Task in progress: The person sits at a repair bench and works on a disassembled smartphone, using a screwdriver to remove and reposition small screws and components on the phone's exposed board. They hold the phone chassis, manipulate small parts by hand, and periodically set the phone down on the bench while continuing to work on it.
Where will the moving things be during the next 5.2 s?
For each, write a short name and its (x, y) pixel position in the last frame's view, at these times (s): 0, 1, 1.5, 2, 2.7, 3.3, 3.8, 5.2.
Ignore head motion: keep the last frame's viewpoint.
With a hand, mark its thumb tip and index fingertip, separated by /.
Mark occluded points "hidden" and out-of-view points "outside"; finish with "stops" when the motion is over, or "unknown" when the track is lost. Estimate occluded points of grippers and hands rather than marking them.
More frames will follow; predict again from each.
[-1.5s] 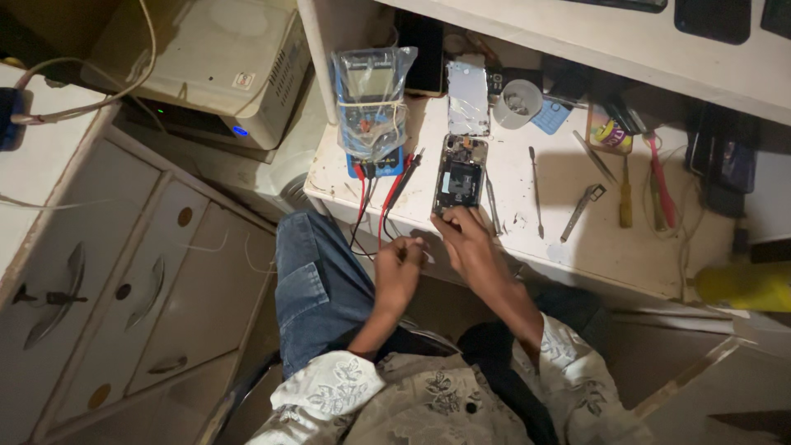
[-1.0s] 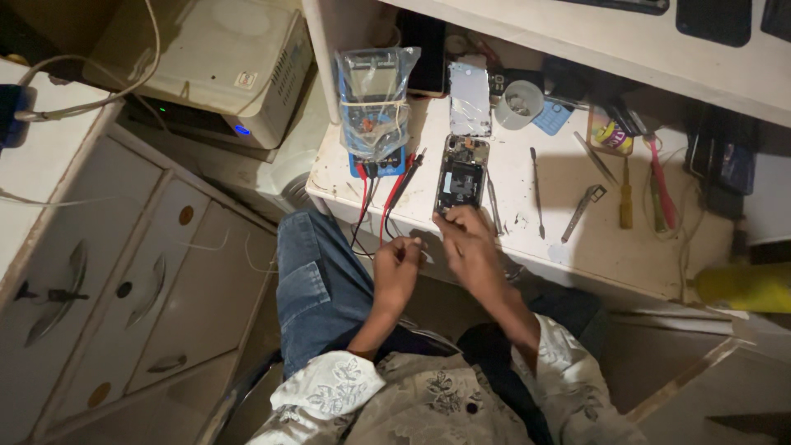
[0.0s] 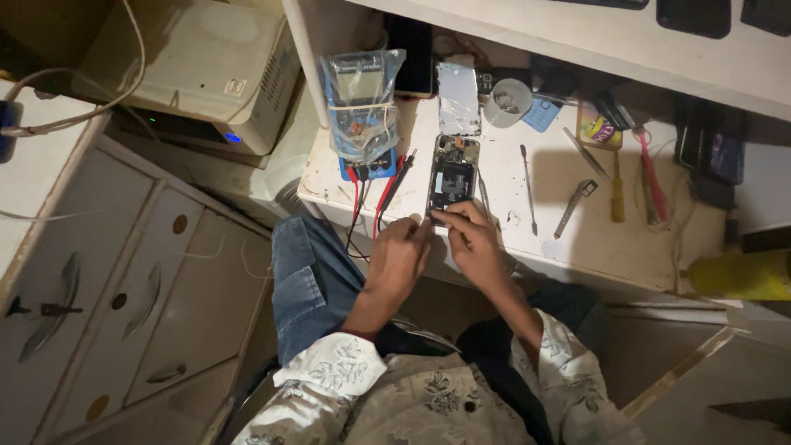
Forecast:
silver precision screwdriver: (483, 194) (483, 194) (483, 194) (483, 194) (483, 194) (478, 209) (456, 209) (438, 204)
left hand: (427, 241)/(430, 221) (413, 237)/(415, 223) (418, 239)/(421, 224) (426, 254)/(426, 219) (426, 260)/(427, 220) (427, 261)/(429, 221) (422, 260)/(428, 222) (408, 264)/(411, 244)
right hand: (453, 225)/(434, 210) (442, 246)/(427, 219) (446, 245)/(429, 218) (458, 241)/(443, 219) (481, 235)/(500, 223) (492, 208)/(487, 201) (470, 212)/(465, 203) (438, 204)/(438, 193)

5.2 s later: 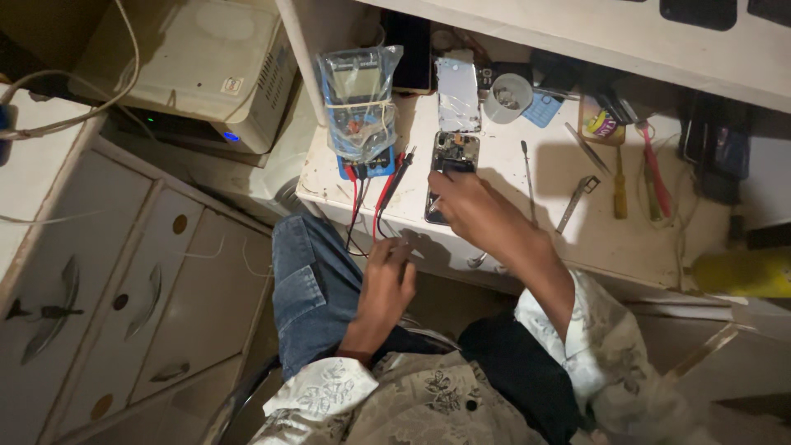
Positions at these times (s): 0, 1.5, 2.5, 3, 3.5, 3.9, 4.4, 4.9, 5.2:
silver precision screwdriver: (436, 203) (427, 206) hidden hidden hidden hidden (431, 202) (557, 227) (560, 217)
left hand: (408, 263)/(410, 243) (422, 242)/(424, 215) (424, 222)/(422, 213) (424, 219)/(421, 215) (421, 221)/(419, 213) (423, 220)/(421, 216) (428, 221)/(426, 213) (471, 216)/(471, 213) (515, 200)/(520, 184)
right hand: (436, 203)/(436, 193) (417, 194)/(436, 194) (430, 203)/(428, 202) (419, 210)/(429, 200) (422, 208)/(428, 196) (422, 205)/(425, 200) (448, 208)/(443, 201) (561, 238)/(562, 229) (561, 228)/(563, 217)

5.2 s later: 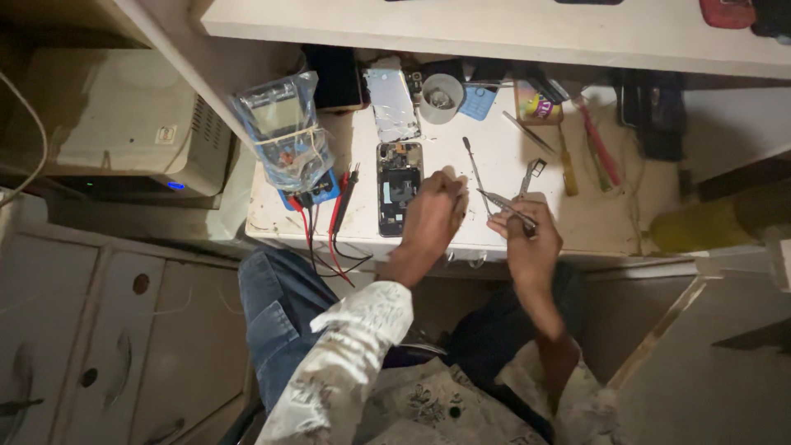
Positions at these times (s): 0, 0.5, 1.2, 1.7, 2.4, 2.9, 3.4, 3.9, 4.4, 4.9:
silver precision screwdriver: (508, 208) (512, 209) (451, 268) (438, 272) (438, 281) (430, 285) (434, 284) (445, 280) (459, 282) (459, 282)
left hand: (461, 199)/(463, 182) (466, 187)/(469, 177) (383, 227)/(388, 222) (375, 235)/(386, 231) (379, 243)/(397, 241) (368, 239)/(386, 246) (357, 229)/(371, 230) (390, 230)/(402, 230) (400, 231)/(413, 231) (401, 234)/(414, 235)
right hand: (512, 217)/(512, 206) (518, 218)/(519, 209) (454, 279)/(455, 267) (442, 287)/(444, 274) (440, 296)/(443, 283) (430, 297)/(432, 285) (437, 299)/(440, 290) (449, 294)/(452, 285) (462, 296)/(465, 285) (463, 299)/(467, 288)

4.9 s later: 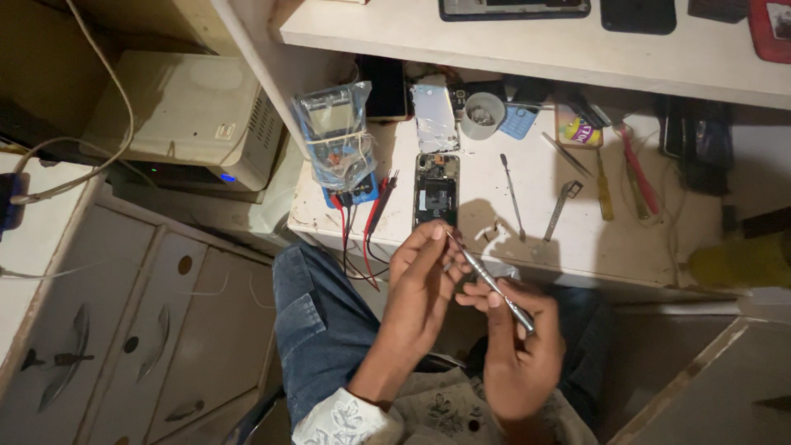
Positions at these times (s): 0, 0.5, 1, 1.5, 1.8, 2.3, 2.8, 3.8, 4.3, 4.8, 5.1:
silver precision screwdriver: (491, 283) (491, 287) (495, 288) (503, 290) (513, 301) (514, 304) (518, 306) (480, 257) (492, 243) (482, 247) (480, 247)
left hand: (437, 232)/(450, 235) (435, 231)/(448, 235) (441, 236)/(452, 237) (437, 232)/(451, 242) (444, 244)/(456, 253) (443, 244)/(455, 248) (449, 246)/(461, 251) (481, 287)/(487, 298) (475, 273)/(492, 281) (472, 272)/(484, 283) (470, 278)/(484, 281)
right hand: (493, 299)/(498, 289) (493, 301)/(498, 290) (497, 303)/(500, 292) (506, 307)/(512, 292) (519, 315)/(522, 297) (516, 314)/(523, 298) (521, 314)/(529, 300) (486, 295)/(487, 277) (494, 280)/(497, 269) (487, 280)/(488, 270) (484, 281)/(487, 271)

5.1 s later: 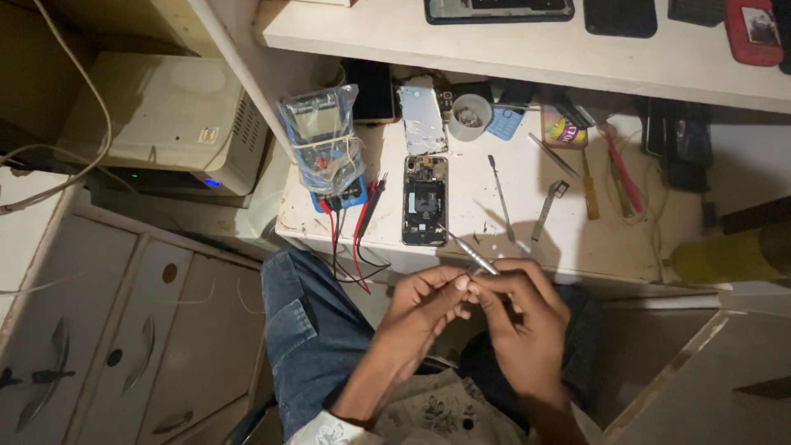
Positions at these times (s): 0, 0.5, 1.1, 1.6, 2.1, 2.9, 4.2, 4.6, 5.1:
silver precision screwdriver: (472, 253) (467, 267) (497, 296) (500, 298) (491, 293) (450, 291) (438, 267) (438, 264) (434, 254)
left hand: (462, 283)/(476, 285) (458, 286)/(470, 294) (432, 252)/(446, 253) (431, 251)/(446, 251) (432, 251)/(445, 255) (426, 267)/(435, 272) (421, 250)/(428, 254) (422, 249)/(428, 251) (419, 243)/(424, 243)
right hand: (477, 287)/(479, 277) (474, 300)/(473, 284) (504, 308)/(499, 286) (507, 308)/(502, 290) (495, 310)/(491, 290) (462, 315)/(458, 296) (447, 291)/(444, 269) (449, 285)/(444, 266) (447, 279)/(441, 261)

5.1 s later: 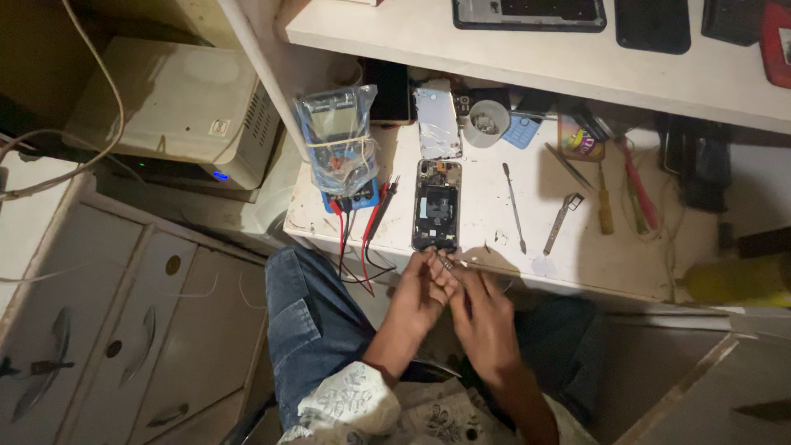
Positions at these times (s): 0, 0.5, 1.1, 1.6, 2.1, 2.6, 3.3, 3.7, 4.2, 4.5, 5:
silver precision screwdriver: (446, 263) (447, 267) (441, 260) (444, 256) (446, 254) (445, 245) (443, 246) (440, 242) stops
left hand: (430, 250)/(434, 251) (435, 252)/(440, 254) (431, 247)/(438, 252) (430, 246)/(440, 247) (432, 251)/(440, 250) (419, 270)/(419, 260) (418, 263)/(428, 241) (429, 252)/(431, 242) (424, 265)/(427, 243) (427, 256)/(429, 242) (418, 259)/(425, 241)
right hand: (458, 290)/(453, 271) (460, 295)/(456, 273) (455, 284)/(450, 262) (452, 267)/(450, 253) (450, 262)/(449, 245) (449, 249)/(450, 242) (451, 252)/(451, 245) (446, 242)/(448, 238) stops

